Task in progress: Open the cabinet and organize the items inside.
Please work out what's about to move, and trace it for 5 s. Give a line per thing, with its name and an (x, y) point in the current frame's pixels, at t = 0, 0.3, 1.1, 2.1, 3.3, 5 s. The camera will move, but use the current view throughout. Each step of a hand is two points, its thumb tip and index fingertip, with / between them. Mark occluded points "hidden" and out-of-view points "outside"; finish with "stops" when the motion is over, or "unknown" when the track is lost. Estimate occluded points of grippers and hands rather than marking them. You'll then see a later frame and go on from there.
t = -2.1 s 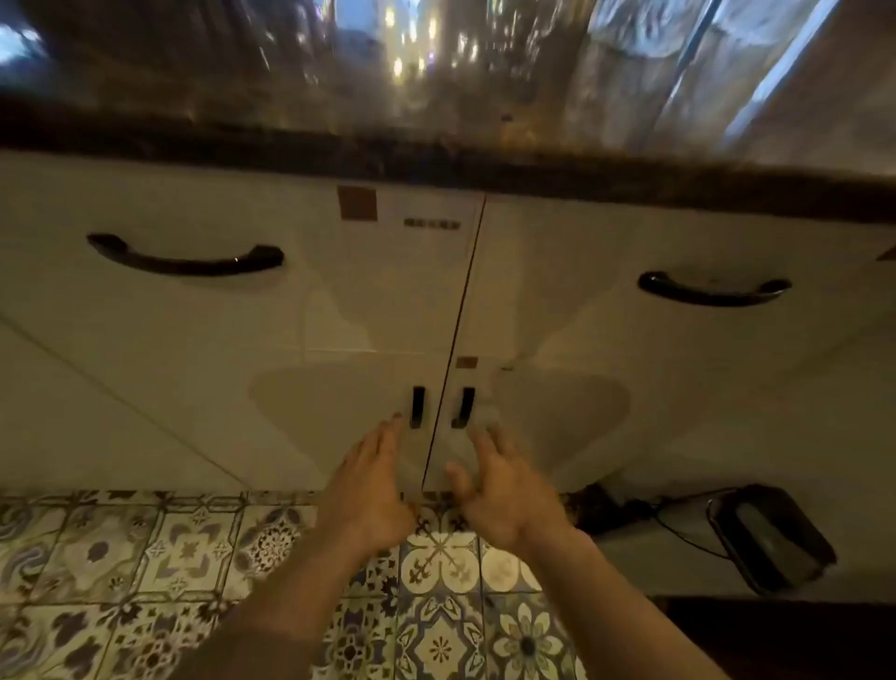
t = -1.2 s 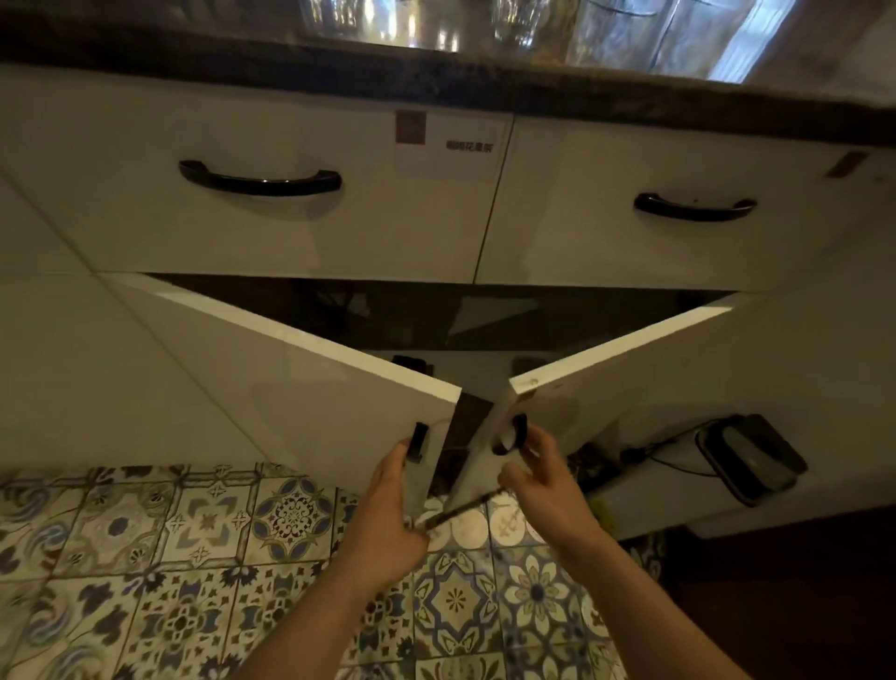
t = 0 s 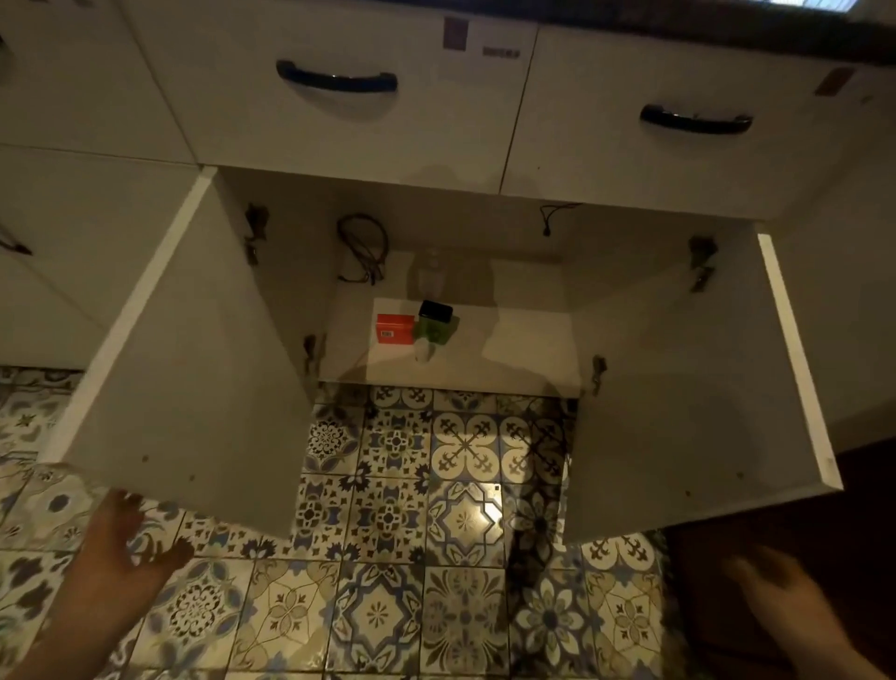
small red box: (395, 328) (395, 328) (395, 328) (395, 328) (383, 314) (352, 289)
green tin with black lid: (434, 321) (434, 321) (434, 321) (434, 321) (422, 313) (336, 319)
left hand: (191, 559)/(143, 488) (357, 564)/(319, 511) (438, 438)/(406, 377) (430, 351)/(411, 310) (375, 317)/(377, 300) (417, 319)/(415, 298)
right hand: (722, 566)/(752, 555) (567, 533)/(585, 497) (598, 445)/(621, 401) (447, 336)/(459, 307) (420, 314)/(415, 293) (443, 282)/(453, 278)

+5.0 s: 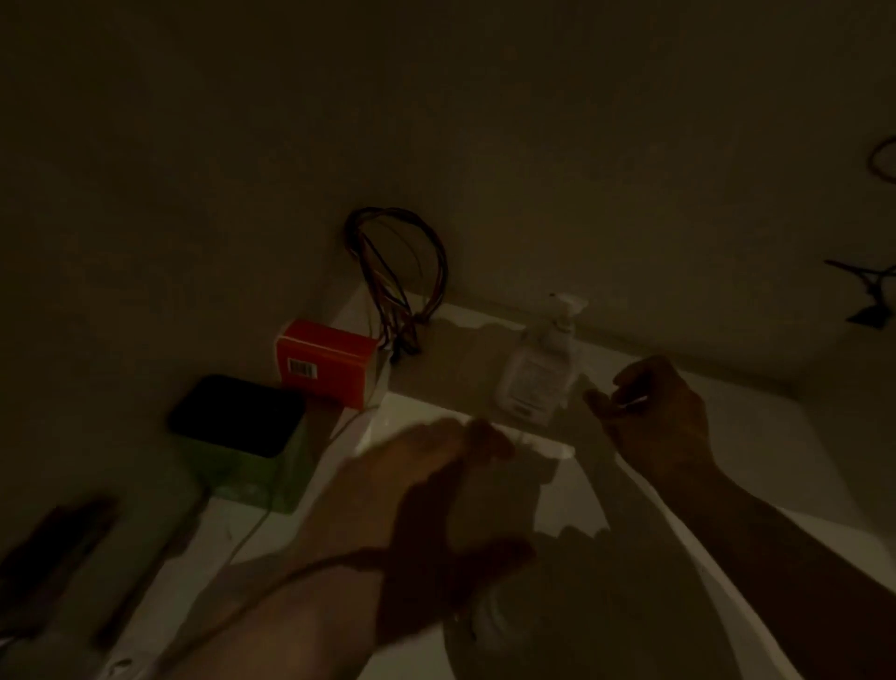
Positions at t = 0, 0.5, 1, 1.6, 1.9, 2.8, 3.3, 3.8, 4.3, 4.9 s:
white pump bottle: (539, 369) (540, 369) (465, 413) (326, 385) (292, 363) (288, 371) (288, 371) (288, 371) (288, 371) hidden
small white pill bottle: (497, 617) (496, 606) (266, 568) (233, 546) (225, 537) (201, 513) stops
left hand: (554, 557)/(539, 439) (521, 611)/(518, 531) (304, 584)/(297, 518) (202, 629)/(188, 569) (169, 591)/(165, 525) (323, 613)/(302, 555) (538, 587)/(502, 473) (571, 565)/(514, 456) outside/(663, 583) unknown
right hand: (585, 390)/(618, 385) (537, 383)/(576, 338) (460, 425)/(485, 387) (305, 414)/(328, 384) (315, 399)/(293, 367) (391, 434)/(400, 399) (532, 504)/(554, 458) (576, 516)/(594, 487) outside/(797, 640) unknown

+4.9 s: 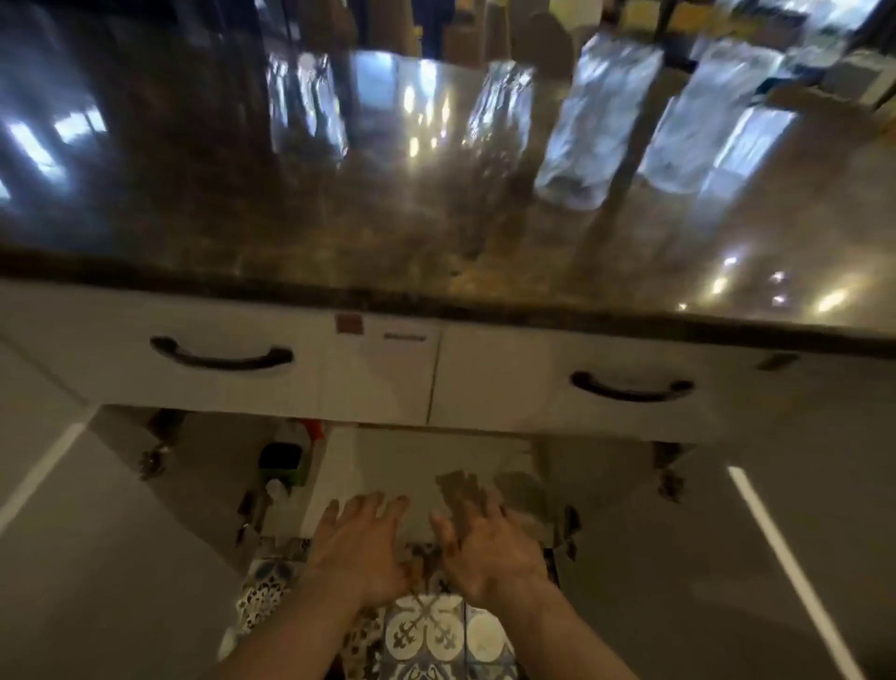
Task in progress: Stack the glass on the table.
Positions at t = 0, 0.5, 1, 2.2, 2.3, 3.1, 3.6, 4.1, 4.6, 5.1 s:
short clear glass: (308, 109) (308, 109) (308, 109) (391, 62) (398, 76) (387, 98) (377, 97) stops
short clear glass: (500, 112) (500, 112) (500, 112) (500, 112) (500, 112) (500, 112) (500, 112) (514, 113) (520, 23) (508, 90)
tall textured glass: (595, 123) (595, 123) (595, 123) (633, 34) (627, 60) (632, 90) (623, 100) stops
tall textured glass: (704, 119) (704, 119) (704, 119) (704, 119) (704, 119) (704, 119) (704, 119) (684, 131) (742, 69) (717, 109)
left hand: (426, 554)/(409, 487) (611, 508)/(525, 380) (562, 5)/outside (426, 94)/(380, 19) (433, 107)/(396, 38) (434, 114)/(381, 63) (538, 104)/(568, 22) (495, 114)/(543, 86) (558, 28)/(487, 11) (548, 119)/(489, 80)
right hand: (436, 514)/(461, 495) (641, 370)/(642, 406) (645, 43)/outside (595, 93)/(654, 29) (582, 102)/(645, 41) (588, 108)/(654, 72) (709, 80)/(674, 17) (673, 131)/(667, 115) (703, 98)/(757, 77) (669, 135)/(718, 110)

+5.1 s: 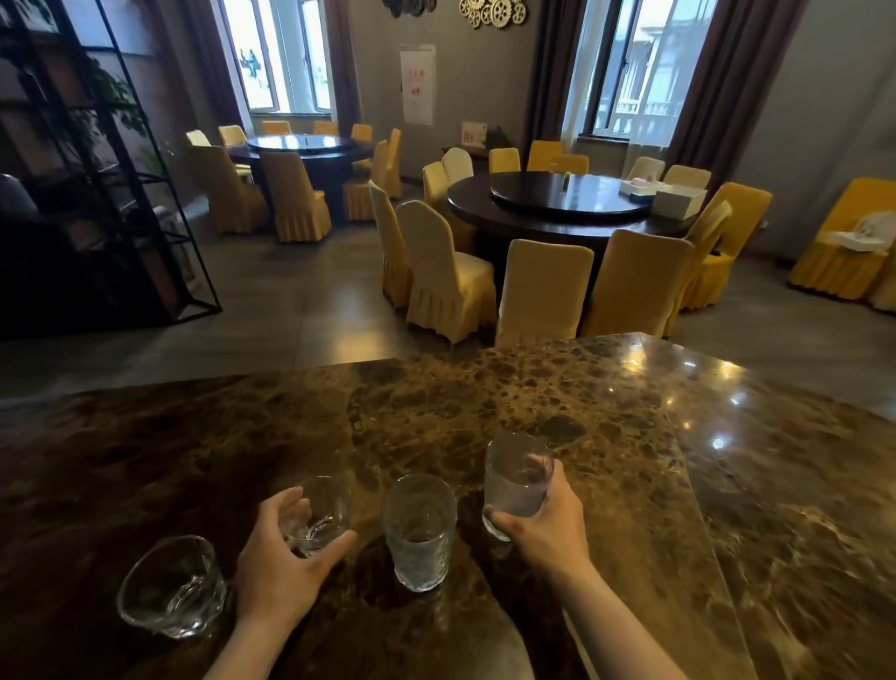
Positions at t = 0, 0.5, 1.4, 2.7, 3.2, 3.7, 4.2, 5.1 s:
short clear glass: (175, 587) (175, 587) (186, 578) (255, 646) (239, 653) stops
short clear glass: (316, 516) (325, 517) (311, 528) (258, 512) stops
tall textured glass: (419, 531) (419, 531) (419, 531) (419, 531) (434, 522) (403, 591) (407, 605) (406, 592)
tall textured glass: (515, 485) (510, 486) (511, 480) (511, 480) (509, 485) (417, 465) (363, 473) (367, 472)
left hand: (359, 539)/(302, 492) (363, 547)/(307, 493) (208, 592)/(174, 507) outside/(278, 568) (463, 549)/(427, 439) (432, 629)/(394, 506) (423, 641)/(395, 518) (425, 628)/(387, 506)
right hand: (480, 515)/(523, 461) (479, 523)/(521, 466) (321, 546)/(297, 483) (280, 488)/(268, 416) (508, 513)/(498, 426) (406, 478)/(398, 405) (346, 486)/(341, 412) (352, 493)/(346, 414)

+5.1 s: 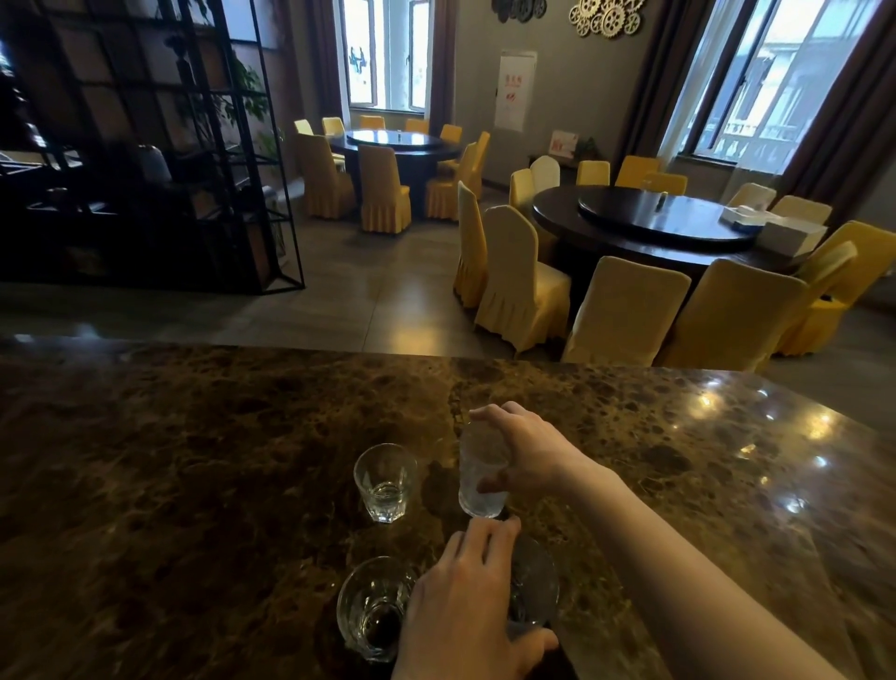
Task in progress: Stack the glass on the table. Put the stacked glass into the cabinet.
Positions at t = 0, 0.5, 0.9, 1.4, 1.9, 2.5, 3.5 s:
short clear glass: (377, 608) (377, 608) (377, 608) (384, 615) (315, 613) outside outside
short clear glass: (385, 482) (385, 482) (385, 482) (378, 485) (372, 482) outside outside
tall textured glass: (526, 589) (501, 604) stops
left hand: (560, 629)/(526, 503) (508, 654)/(463, 508) (415, 655)/(365, 496) (414, 639)/(388, 519) (344, 661)/(339, 538) outside/(238, 629) outside
right hand: (474, 482)/(471, 406) (502, 472)/(501, 402) (392, 496)/(368, 417) (389, 503)/(355, 448) (370, 511)/(355, 430) outside/(376, 607) outside

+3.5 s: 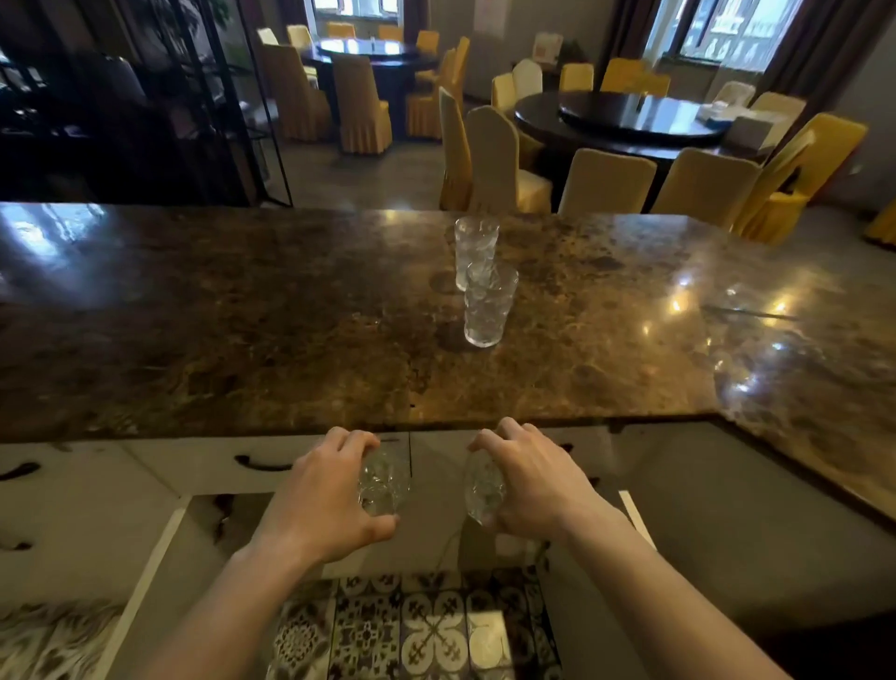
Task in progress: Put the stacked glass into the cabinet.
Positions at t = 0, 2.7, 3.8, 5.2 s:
short clear glass: (379, 481) (394, 503) hidden hidden
short clear glass: (486, 487) (389, 535) hidden hidden
left hand: (408, 522)/(385, 436) (401, 505)/(385, 480) (415, 548)/(403, 512) (473, 255)/(492, 190)
right hand: (478, 523)/(467, 442) (388, 542)/(402, 520) (425, 511)/(450, 505) (466, 286)/(466, 235)

